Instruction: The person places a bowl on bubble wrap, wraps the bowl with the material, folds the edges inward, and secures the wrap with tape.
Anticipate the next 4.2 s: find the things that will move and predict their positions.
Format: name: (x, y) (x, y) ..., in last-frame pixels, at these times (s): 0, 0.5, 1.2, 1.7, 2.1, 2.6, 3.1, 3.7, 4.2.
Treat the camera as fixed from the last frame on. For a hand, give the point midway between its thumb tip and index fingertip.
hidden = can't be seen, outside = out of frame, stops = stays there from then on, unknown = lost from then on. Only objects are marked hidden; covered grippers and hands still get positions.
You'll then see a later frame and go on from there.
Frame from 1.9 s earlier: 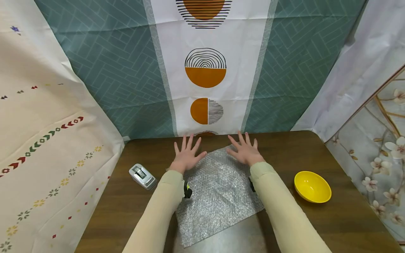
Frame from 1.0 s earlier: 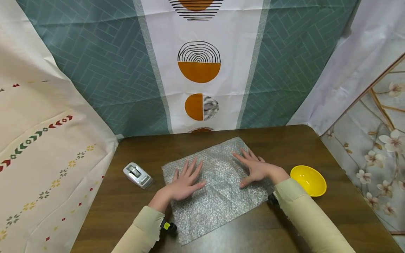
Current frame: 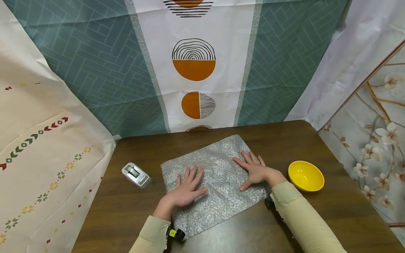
bubble wrap sheet: (214, 183) (216, 180) (217, 175) (218, 176) stops
right hand: (235, 173) (235, 173) (236, 174) (239, 176) (244, 176) (246, 177) (247, 176) (273, 163) (323, 167)

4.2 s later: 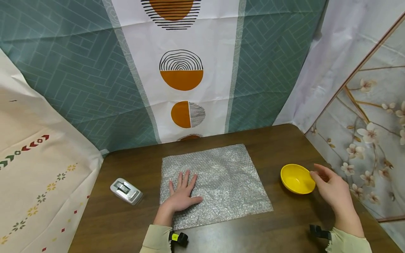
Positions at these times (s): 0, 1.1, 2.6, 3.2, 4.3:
yellow bowl: (297, 179) (298, 180) (294, 177) (256, 173) (211, 176)
right hand: (312, 168) (308, 179) (304, 178) (265, 173) (219, 174)

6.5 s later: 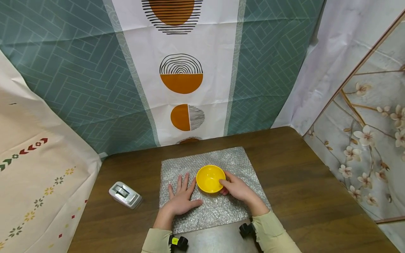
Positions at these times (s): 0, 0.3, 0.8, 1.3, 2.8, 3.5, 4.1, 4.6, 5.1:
right hand: (218, 177) (220, 176) (236, 173) (255, 177) (263, 195) (262, 197) (256, 191) (237, 178) (216, 178)

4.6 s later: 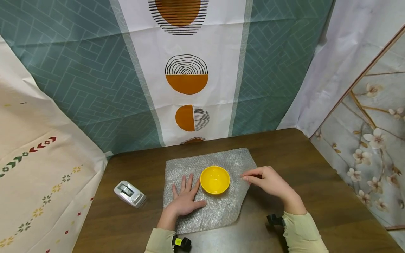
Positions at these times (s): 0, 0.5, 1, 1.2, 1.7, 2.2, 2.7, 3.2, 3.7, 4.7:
left hand: (201, 191) (201, 191) (201, 190) (201, 191) (201, 190) (201, 190) (198, 187) (203, 183) (208, 186) (208, 188)
right hand: (241, 180) (220, 179) (215, 178) (215, 181) (215, 182) (217, 188) (216, 189) (217, 189) (217, 189) (227, 167)

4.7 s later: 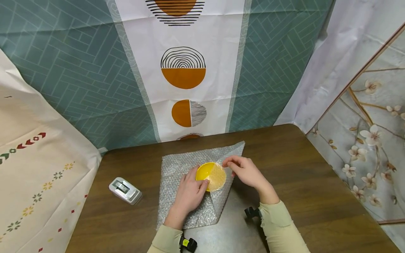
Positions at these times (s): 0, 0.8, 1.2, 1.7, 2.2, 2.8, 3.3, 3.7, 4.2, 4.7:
right hand: (224, 164) (240, 148) (241, 148) (244, 147) (242, 152) (236, 149) (225, 160) (217, 168) (213, 177) (213, 178)

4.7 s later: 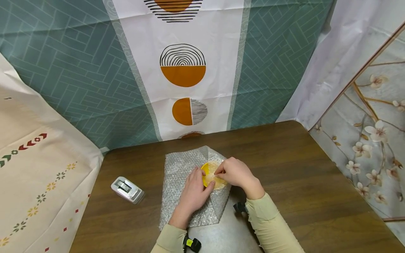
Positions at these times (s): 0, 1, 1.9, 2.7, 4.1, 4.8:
bubble wrap sheet: (209, 198) (207, 197) (205, 196) (204, 194) (197, 191) (193, 190)
left hand: (207, 180) (206, 180) (203, 180) (203, 182) (197, 174) (156, 163)
right hand: (214, 176) (212, 180) (213, 190) (214, 188) stops

